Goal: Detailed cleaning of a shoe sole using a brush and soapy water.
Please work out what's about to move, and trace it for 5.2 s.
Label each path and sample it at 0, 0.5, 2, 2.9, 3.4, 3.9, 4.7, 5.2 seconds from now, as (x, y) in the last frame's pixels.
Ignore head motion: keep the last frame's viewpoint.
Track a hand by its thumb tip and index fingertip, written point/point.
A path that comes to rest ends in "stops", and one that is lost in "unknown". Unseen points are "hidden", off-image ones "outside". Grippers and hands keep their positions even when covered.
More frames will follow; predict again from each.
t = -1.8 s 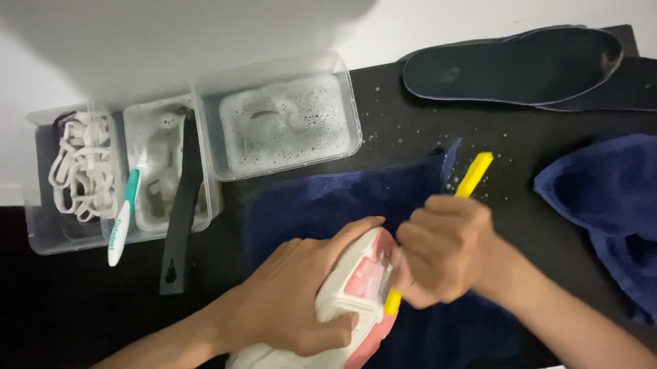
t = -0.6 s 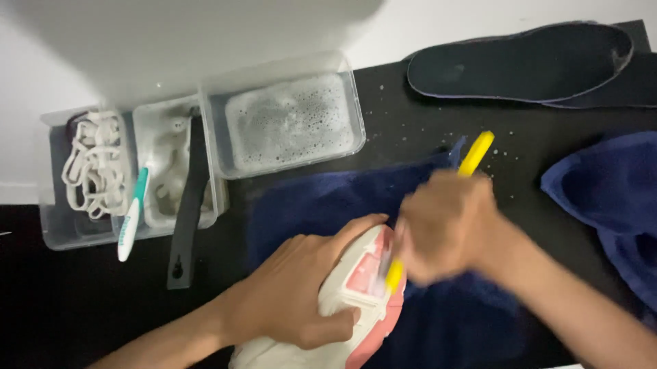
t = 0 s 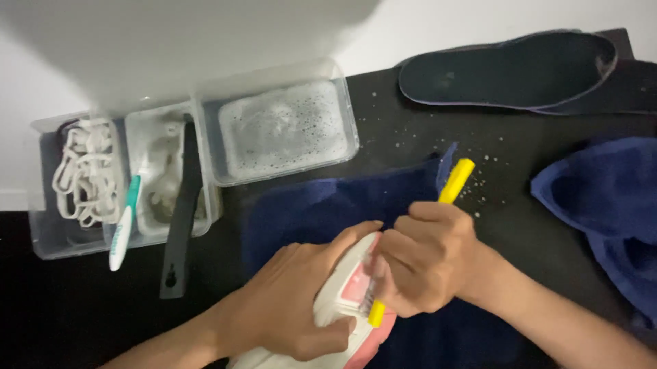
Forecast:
white sneaker with pink sole: (328, 328) (332, 330) (335, 336) (361, 346) (335, 327) stops
yellow scrub brush: (421, 242) (427, 227) (429, 247) (459, 267) (426, 267) (426, 244) (431, 218) (437, 203)
left hand: (349, 323)/(380, 223) (351, 323)/(380, 223) (354, 339)/(376, 224) (380, 362)/(390, 240) (352, 346)/(371, 231) (347, 347)/(367, 222) (341, 342)/(359, 224) (345, 340)/(355, 220)
right hand: (378, 258)/(409, 274) (383, 245)/(411, 248) (374, 258)/(414, 286) (396, 301)/(422, 295) (369, 291)/(404, 303) (366, 275)/(408, 279) (373, 239)/(421, 254) (383, 211)/(432, 236)

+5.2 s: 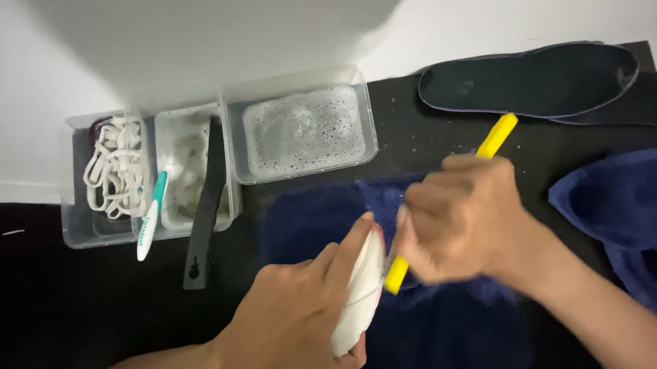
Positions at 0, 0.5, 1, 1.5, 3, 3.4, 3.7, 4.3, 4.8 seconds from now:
white sneaker with pink sole: (349, 324) (348, 322) (324, 347) (329, 307) (339, 310) (343, 309) (348, 308) (340, 319) (342, 319)
yellow scrub brush: (450, 204) (452, 172) (486, 215) (471, 213) (457, 209) (483, 183) (472, 198) (451, 218) (459, 223)
left hand: (354, 337)/(366, 220) (352, 337)/(367, 222) (348, 327)/(404, 238) (358, 288)/(396, 200) (364, 292)/(395, 213) (370, 293)/(401, 214) (373, 291)/(401, 215) (374, 300)/(404, 221) (366, 308)/(408, 211)
right hand: (396, 210)/(443, 237) (413, 167)/(451, 200) (464, 183)/(496, 232) (415, 264)/(422, 241) (403, 279)/(427, 260) (421, 244)/(440, 226) (419, 261)/(439, 246) (401, 292)/(430, 265) (401, 273)/(428, 263)

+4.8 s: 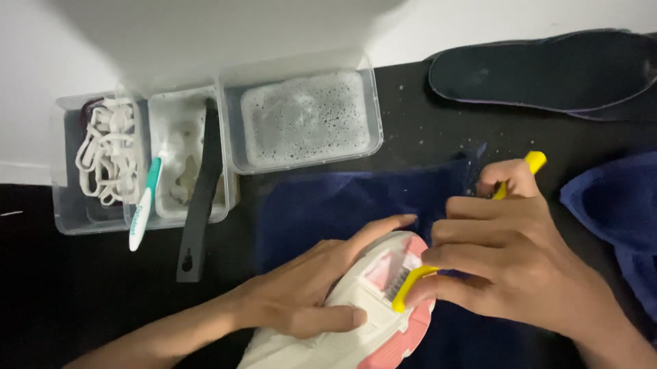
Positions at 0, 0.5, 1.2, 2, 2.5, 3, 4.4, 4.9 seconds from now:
white sneaker with pink sole: (341, 326) (344, 298) (352, 295) (345, 296) (348, 294) (345, 301) (328, 313) (328, 313)
yellow scrub brush: (468, 231) (443, 241) (462, 255) (462, 260) (437, 258) (452, 258) (479, 220) (450, 239)
left hand: (367, 318)/(414, 215) (355, 260)/(361, 172) (358, 262)/(361, 174) (353, 262)/(351, 173) (355, 259)/(353, 172) (350, 262)/(349, 173) (360, 302)/(403, 214) (365, 306)/(402, 214)
right hand: (404, 280)/(433, 271) (382, 252)/(392, 242) (404, 258)/(400, 252) (412, 264)/(399, 253) (378, 266)/(383, 230) (400, 264)/(396, 235) (406, 288)/(439, 259) (400, 311)/(424, 278)

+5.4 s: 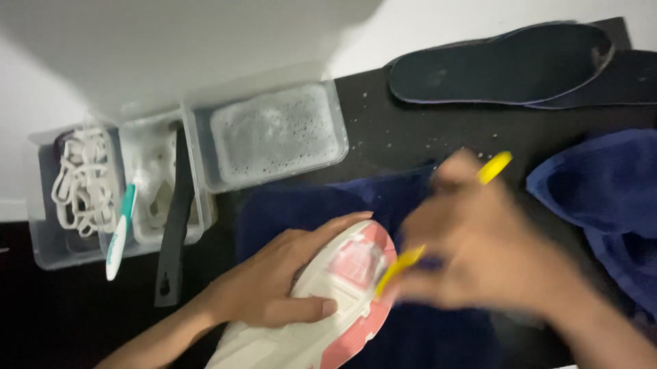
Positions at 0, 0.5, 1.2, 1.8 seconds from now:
white sneaker with pink sole: (310, 320) (307, 320) (302, 318) (300, 295)
yellow scrub brush: (445, 222) (446, 207) (436, 234) (429, 217)
left hand: (334, 309)/(369, 213) (336, 306)/(371, 213) (332, 303)/(368, 211) (329, 265)/(343, 177)
right hand: (379, 307)/(409, 268) (388, 275)/(438, 243) (370, 316)/(408, 272) (357, 283)/(399, 249)

